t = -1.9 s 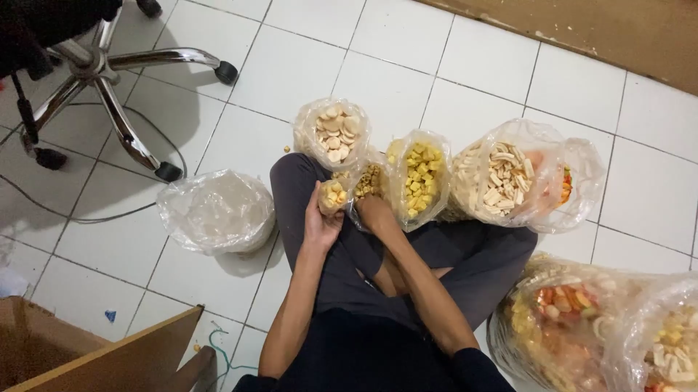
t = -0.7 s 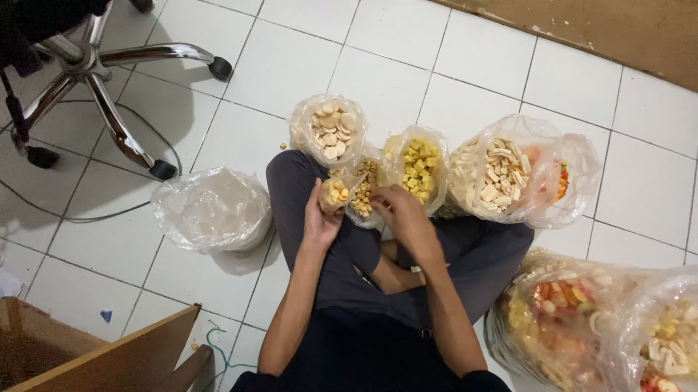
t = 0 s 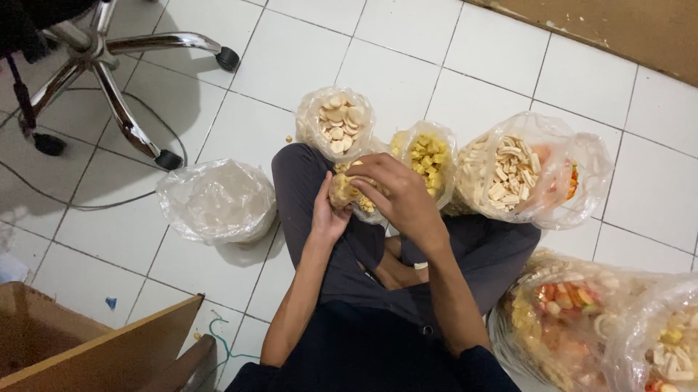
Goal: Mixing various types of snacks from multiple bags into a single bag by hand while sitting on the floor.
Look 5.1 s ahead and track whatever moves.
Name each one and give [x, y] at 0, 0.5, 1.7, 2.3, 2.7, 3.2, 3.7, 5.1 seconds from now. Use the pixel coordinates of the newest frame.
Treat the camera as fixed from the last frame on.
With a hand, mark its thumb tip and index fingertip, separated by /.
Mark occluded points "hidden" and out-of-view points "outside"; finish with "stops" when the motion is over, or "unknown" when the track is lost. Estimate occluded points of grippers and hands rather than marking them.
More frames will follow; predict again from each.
right hand: [355, 183]/[348, 174] [356, 197]/[352, 181] [366, 201]/[364, 201] [380, 184]/[379, 179] [367, 201]/[367, 204] [364, 207]/[367, 208] [366, 217]/[370, 213] [364, 185]/[356, 167]

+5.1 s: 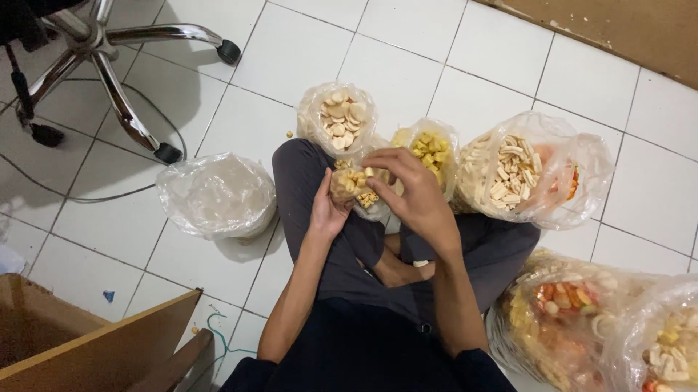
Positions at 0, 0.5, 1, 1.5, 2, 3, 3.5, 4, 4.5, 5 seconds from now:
left hand: [328, 168]/[345, 175] [330, 170]/[346, 175] [317, 165]/[331, 169] [318, 167]/[331, 170] [319, 166]/[331, 170] [326, 168]/[338, 170] [327, 166]/[339, 171] [328, 167]/[339, 170] [321, 167]/[333, 169] [320, 168]/[332, 172]
right hand: [368, 181]/[361, 163] [368, 202]/[362, 185] [386, 169]/[386, 155] [370, 196]/[368, 197] [367, 199]/[369, 198] [377, 178]/[361, 171] [366, 191]/[361, 174] [367, 200]/[364, 186] [384, 171]/[381, 169] [373, 198]/[369, 199]

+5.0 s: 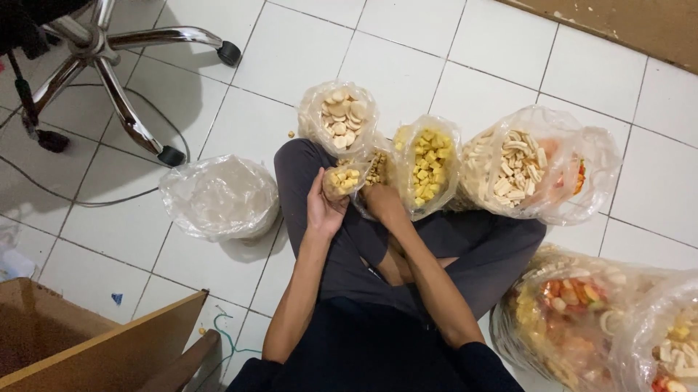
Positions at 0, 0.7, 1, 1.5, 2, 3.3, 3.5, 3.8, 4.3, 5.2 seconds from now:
small clear plastic bag filled with snacks: [342, 180] [344, 181] [346, 179] [350, 185] [354, 187] [354, 188] [350, 184] [339, 177] [342, 178] [345, 182]
left hand: [320, 169]/[333, 172] [323, 168]/[336, 172] [325, 166]/[338, 170] [334, 169]/[348, 174] [335, 172]/[350, 178] [334, 171]/[349, 176] [330, 170]/[346, 175] [323, 164]/[340, 169] [323, 165]/[340, 170] [329, 166]/[345, 170]
right hand: [375, 197]/[371, 198] [373, 197]/[372, 197] [384, 193]/[377, 179] [369, 180]/[362, 162] [375, 186]/[366, 168] [377, 198]/[372, 182] [382, 183]/[373, 170] [379, 193]/[369, 187] [367, 203]/[366, 201] [355, 186]/[356, 172]

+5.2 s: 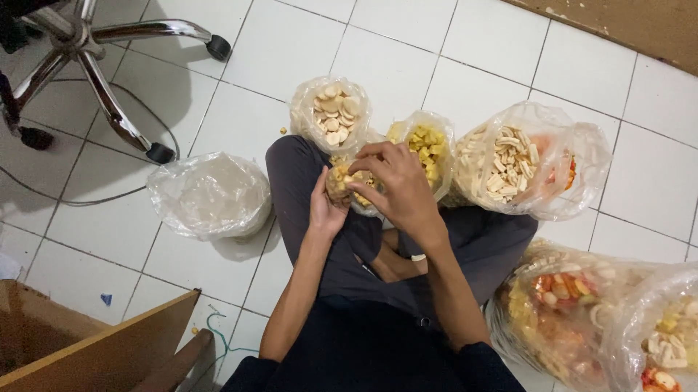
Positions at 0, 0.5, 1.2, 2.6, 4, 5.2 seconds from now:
small clear plastic bag filled with snacks: [340, 181] [342, 178] [339, 178] [346, 181] [418, 196] outside
left hand: [324, 165]/[341, 169] [323, 166]/[340, 171] [317, 168]/[333, 172] [323, 168]/[336, 170] [412, 182]/[408, 175] outside
right hand: [351, 186]/[351, 172] [380, 173]/[380, 157] [362, 187]/[361, 187] [367, 184]/[368, 167] [423, 184]/[431, 165] outside

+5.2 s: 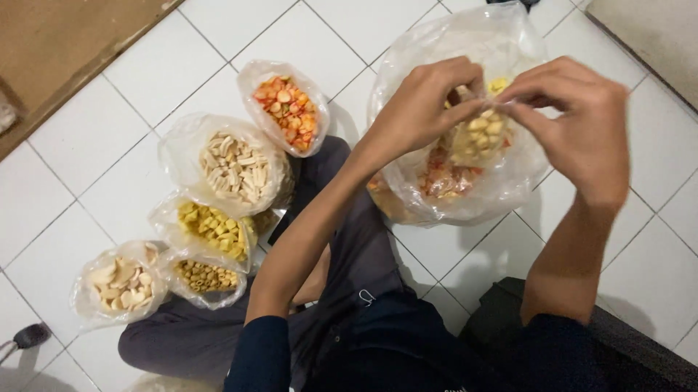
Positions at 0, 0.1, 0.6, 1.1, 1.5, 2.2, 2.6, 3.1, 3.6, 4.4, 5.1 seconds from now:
small clear plastic bag filled with snacks: [480, 135] [476, 147] [457, 145] [452, 141] hidden hidden hidden hidden hidden hidden hidden
small empty clear plastic bag: hidden hidden hidden hidden hidden hidden hidden outside [150, 356] [185, 339] [189, 349]
left hand: [483, 105]/[472, 97] [481, 118]/[467, 110] [442, 125]/[447, 124] [445, 113]/[451, 111] [378, 234]/[373, 223] outside outside/[124, 371] outside [156, 369]/[150, 367] [153, 361]/[170, 349] [150, 366]/[172, 344]
right hand: [505, 102]/[507, 96] [498, 119]/[500, 111] [478, 142]/[477, 135] [478, 143]/[471, 120] [428, 209]/[422, 195] outside [166, 358]/[156, 355] [82, 384]/[66, 386] [133, 333]/[129, 309] [192, 317]/[188, 313] [196, 337]/[193, 338]

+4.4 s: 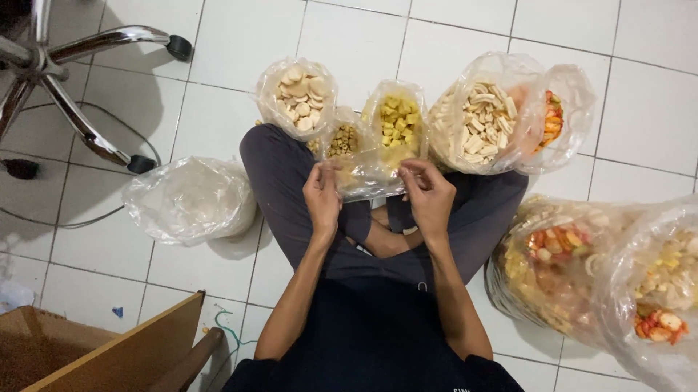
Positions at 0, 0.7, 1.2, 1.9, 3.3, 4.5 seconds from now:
small empty clear plastic bag: [368, 176] [357, 185] [355, 186] [353, 177] [357, 178] [358, 172]
left hand: [327, 164]/[339, 170] [312, 164]/[330, 166] [317, 170]/[337, 173] [327, 158]/[348, 155] [328, 160]/[348, 168] [330, 158]/[347, 163]
right hand: [400, 170]/[403, 164] [390, 185]/[390, 184] [381, 203]/[378, 184] [377, 186]/[377, 183] [397, 151]/[385, 135] [393, 168]/[384, 151]

